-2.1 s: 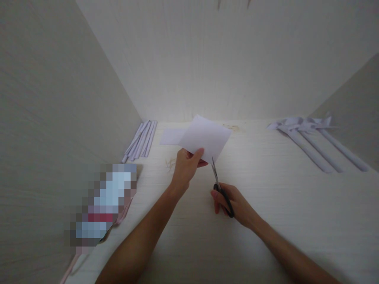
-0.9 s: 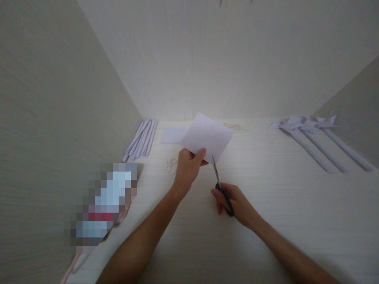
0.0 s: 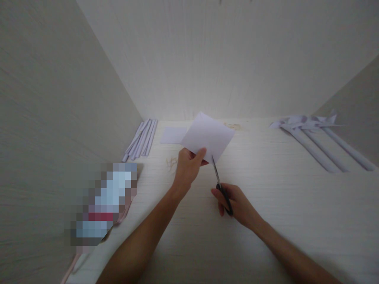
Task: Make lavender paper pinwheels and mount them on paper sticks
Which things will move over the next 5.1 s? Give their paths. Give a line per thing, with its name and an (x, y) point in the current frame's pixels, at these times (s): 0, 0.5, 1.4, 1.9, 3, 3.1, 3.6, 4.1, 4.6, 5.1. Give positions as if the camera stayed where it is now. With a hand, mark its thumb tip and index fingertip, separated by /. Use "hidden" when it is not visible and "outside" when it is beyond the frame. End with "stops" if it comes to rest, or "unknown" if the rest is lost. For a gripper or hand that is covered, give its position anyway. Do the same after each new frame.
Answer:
lavender paper square with corner slits: (208, 137) (208, 137) (212, 140) (215, 141) (218, 145) (220, 146) (220, 146) (220, 146) (209, 140) (203, 155)
black-handled scissors: (220, 184) (219, 184) (220, 182) (221, 181) (223, 178) (224, 178) (224, 179) (223, 178) (220, 182) (244, 178)
left hand: (208, 148)/(208, 148) (209, 148)/(209, 149) (212, 151)/(213, 151) (214, 152)/(214, 155) (217, 156)/(218, 158) (218, 158)/(219, 160) (218, 158)/(218, 161) (218, 157)/(219, 159) (210, 149)/(210, 149) (207, 164)/(207, 163)
right hand: (210, 189)/(219, 202) (211, 189)/(219, 202) (211, 188)/(218, 199) (212, 187)/(219, 199) (213, 186)/(219, 197) (214, 185)/(219, 197) (213, 185)/(220, 198) (213, 185)/(220, 197) (211, 188)/(218, 197) (227, 177)/(224, 183)

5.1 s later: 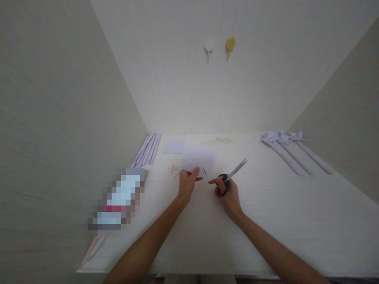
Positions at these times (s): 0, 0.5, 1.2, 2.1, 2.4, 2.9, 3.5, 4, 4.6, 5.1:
lavender paper square with corner slits: (198, 160) (202, 173) (193, 171) (197, 172) (198, 173) (187, 168) (180, 167) stops
black-handled scissors: (229, 177) (226, 176) (222, 175) (223, 176) (223, 176) (219, 175) (204, 195) stops
left hand: (201, 167)/(201, 167) (205, 179)/(203, 182) (199, 175)/(194, 171) (204, 178)/(201, 174) (205, 178)/(202, 175) (195, 172)/(195, 172) (187, 168)/(188, 168) (189, 168)/(190, 170) stops
right hand: (216, 176)/(214, 182) (210, 182)/(216, 182) (207, 183)/(212, 182) (205, 184)/(213, 182) (205, 184)/(213, 182) (209, 181)/(210, 186) (198, 199)/(211, 217) stops

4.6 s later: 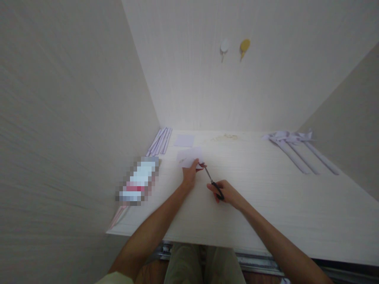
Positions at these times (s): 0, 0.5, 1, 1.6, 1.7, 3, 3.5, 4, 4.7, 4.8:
lavender paper square with corner slits: (191, 157) (191, 157) (191, 157) (191, 157) (191, 157) (213, 167) (217, 170) (205, 160) stops
black-handled scissors: (213, 182) (213, 183) (213, 182) (213, 182) (213, 182) (238, 168) (246, 165) (237, 166) (230, 170) (231, 170)
left hand: (198, 159)/(199, 161) (199, 159)/(200, 161) (199, 159)/(200, 161) (199, 159)/(198, 159) (199, 159)/(198, 159) (207, 163)/(207, 165) (216, 176)/(216, 173) (210, 167)/(207, 161) stops
right hand: (206, 184)/(217, 200) (206, 184)/(216, 200) (206, 184)/(216, 200) (206, 184)/(216, 200) (206, 184)/(216, 200) (220, 171)/(228, 172) (228, 166)/(234, 167) (222, 169)/(226, 170) (213, 177)/(221, 175) (213, 176)/(221, 175)

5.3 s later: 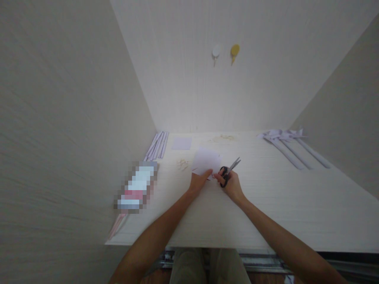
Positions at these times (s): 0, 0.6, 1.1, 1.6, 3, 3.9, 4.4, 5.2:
lavender paper square with corner slits: (206, 163) (203, 163) (205, 162) (206, 162) (187, 157) stops
black-handled scissors: (229, 170) (228, 172) (229, 171) (229, 170) (215, 179) stops
left hand: (211, 169)/(210, 165) (208, 167)/(203, 162) (210, 169)/(209, 166) (212, 169)/(210, 167) (195, 161)/(195, 160) (198, 161)/(199, 162) (198, 162)/(199, 163) (198, 161)/(197, 160)
right hand: (213, 175)/(220, 176) (211, 179)/(220, 177) (213, 176)/(220, 175) (213, 175)/(220, 175) (210, 184)/(219, 195) (208, 185)/(220, 197) stops

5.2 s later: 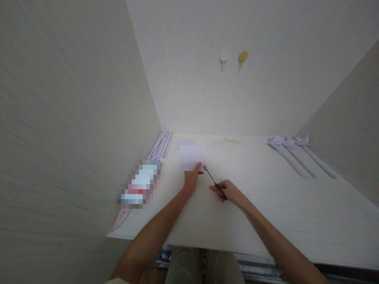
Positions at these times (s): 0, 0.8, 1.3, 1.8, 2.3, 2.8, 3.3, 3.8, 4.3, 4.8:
lavender paper square with corner slits: (192, 158) (192, 158) (204, 163) (214, 168) (217, 175) (209, 166) (206, 164) (208, 163) (209, 164) (210, 165)
black-handled scissors: (215, 183) (215, 184) (232, 169) (240, 168) (244, 166) (249, 167) (231, 171) stops
left hand: (200, 163)/(200, 161) (200, 162)/(199, 160) (210, 168)/(208, 166) (207, 166)/(207, 169) (218, 181)/(218, 178) (214, 173)/(211, 167) (211, 170)/(209, 167) (213, 170)/(211, 170) stops
right hand: (209, 187)/(221, 199) (209, 187)/(220, 199) (220, 172)/(220, 180) (225, 171)/(230, 172) (227, 170)/(232, 170) (230, 168)/(234, 169) (216, 180)/(221, 178) stops

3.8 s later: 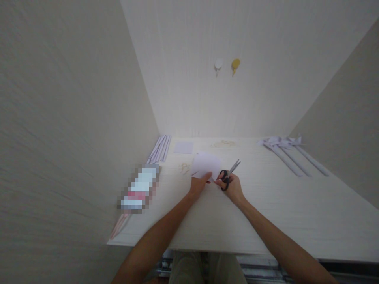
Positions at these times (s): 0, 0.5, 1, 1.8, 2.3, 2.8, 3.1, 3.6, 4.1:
lavender paper square with corner slits: (206, 166) (208, 167) (209, 167) (207, 167) (190, 162) stops
black-handled scissors: (230, 173) (230, 173) (230, 172) (228, 172) (214, 182) stops
left hand: (211, 172)/(210, 172) (212, 173)/(211, 175) (213, 174)/(211, 174) (212, 174)/(209, 171) (197, 165)/(196, 162) stops
right hand: (214, 181)/(220, 179) (214, 181)/(221, 179) (215, 179)/(221, 179) (214, 179)/(220, 181) (210, 187)/(220, 196) stops

